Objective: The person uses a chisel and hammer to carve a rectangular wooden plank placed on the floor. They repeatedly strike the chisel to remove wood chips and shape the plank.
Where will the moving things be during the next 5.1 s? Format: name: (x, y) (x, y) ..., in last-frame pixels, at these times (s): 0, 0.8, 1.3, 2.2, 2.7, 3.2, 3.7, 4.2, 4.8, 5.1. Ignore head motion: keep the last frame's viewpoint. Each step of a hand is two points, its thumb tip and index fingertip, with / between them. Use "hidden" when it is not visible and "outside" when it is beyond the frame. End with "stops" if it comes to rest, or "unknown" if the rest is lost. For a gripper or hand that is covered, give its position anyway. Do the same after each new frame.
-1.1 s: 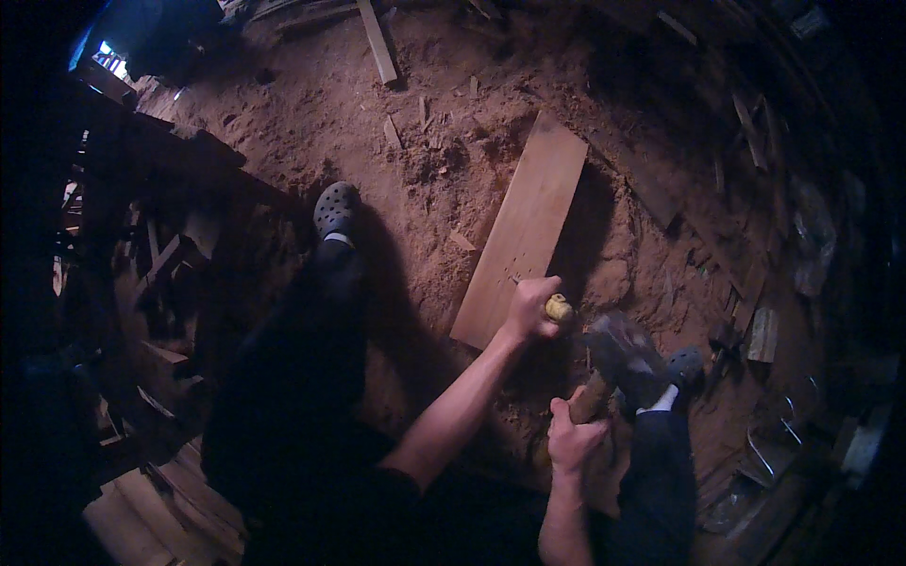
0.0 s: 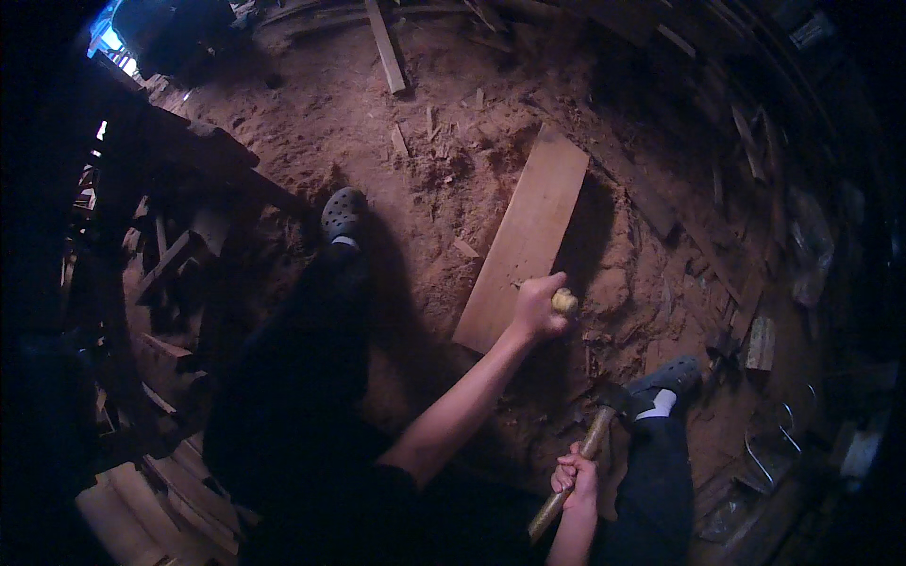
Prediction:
yellow-handled chisel: (558, 299) (622, 314) (572, 327) (559, 315) (559, 313) (563, 321) (555, 314) (559, 318) stops
wooden-handled hammer: (592, 441) (577, 431) (568, 438) (585, 431) (592, 386) (593, 387) (586, 385) (585, 390) (596, 401) (598, 404)
left hand: (569, 308)/(560, 288) (629, 329)/(630, 304) (580, 337)/(581, 319) (582, 325)/(565, 314) (574, 325)/(561, 310) (578, 338)/(573, 317) (575, 329)/(562, 310) (572, 337)/(564, 314) stops
right hand: (563, 458)/(575, 450) (559, 445)/(558, 447) (544, 451)/(557, 458) (553, 450)/(567, 442) (563, 412)/(576, 411) (563, 418)/(575, 413) (558, 412)/(571, 412) (566, 417)/(582, 409) (569, 415)/(591, 400) (563, 413)/(580, 405)

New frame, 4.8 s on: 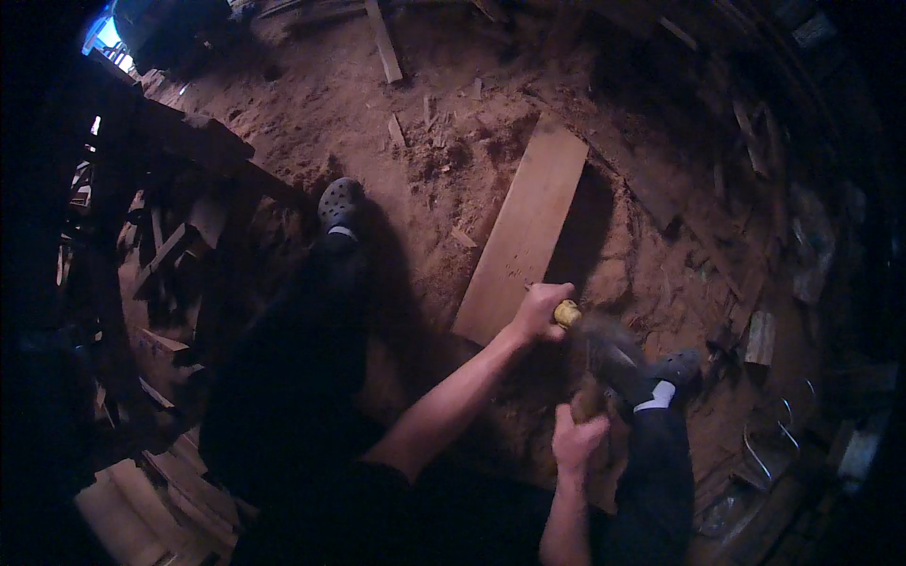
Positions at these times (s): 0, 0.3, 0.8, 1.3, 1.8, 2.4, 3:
wooden-handled hammer: (593, 392) (595, 394) (586, 390) (586, 395) (583, 397) (567, 388) (581, 431)
left hand: (567, 326)/(560, 304) (566, 326)/(559, 302) (564, 323)/(553, 299) (565, 324)/(552, 304) (565, 325)/(559, 297) (564, 322)/(552, 304) (559, 308)/(555, 289)
right hand: (567, 406)/(588, 391) (561, 404)/(578, 396) (560, 406)/(578, 397) (553, 407)/(572, 401) (558, 408)/(578, 390) (545, 408)/(559, 403) (557, 437)/(564, 444)

